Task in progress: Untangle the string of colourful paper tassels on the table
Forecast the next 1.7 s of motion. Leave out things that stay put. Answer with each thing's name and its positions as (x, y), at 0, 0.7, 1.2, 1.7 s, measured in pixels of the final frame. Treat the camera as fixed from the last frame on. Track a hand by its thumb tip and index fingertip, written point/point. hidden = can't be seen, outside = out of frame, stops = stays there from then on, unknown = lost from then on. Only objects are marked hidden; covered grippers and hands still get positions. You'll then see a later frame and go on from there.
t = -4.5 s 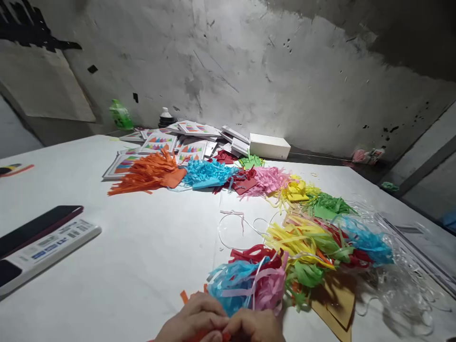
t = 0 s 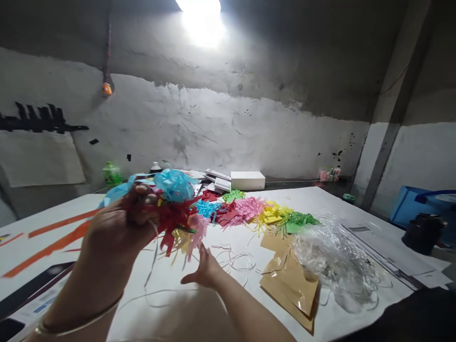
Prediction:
string of colourful paper tassels: hidden (185, 285) (199, 286) (199, 293)

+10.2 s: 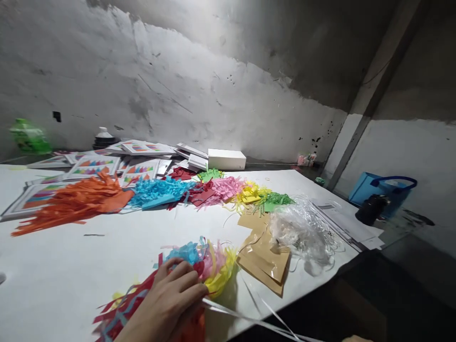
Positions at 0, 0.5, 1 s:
string of colourful paper tassels: (182, 290) (186, 300) (190, 305)
left hand: (204, 292)/(205, 299) (157, 290)/(166, 282) (195, 303)/(196, 304)

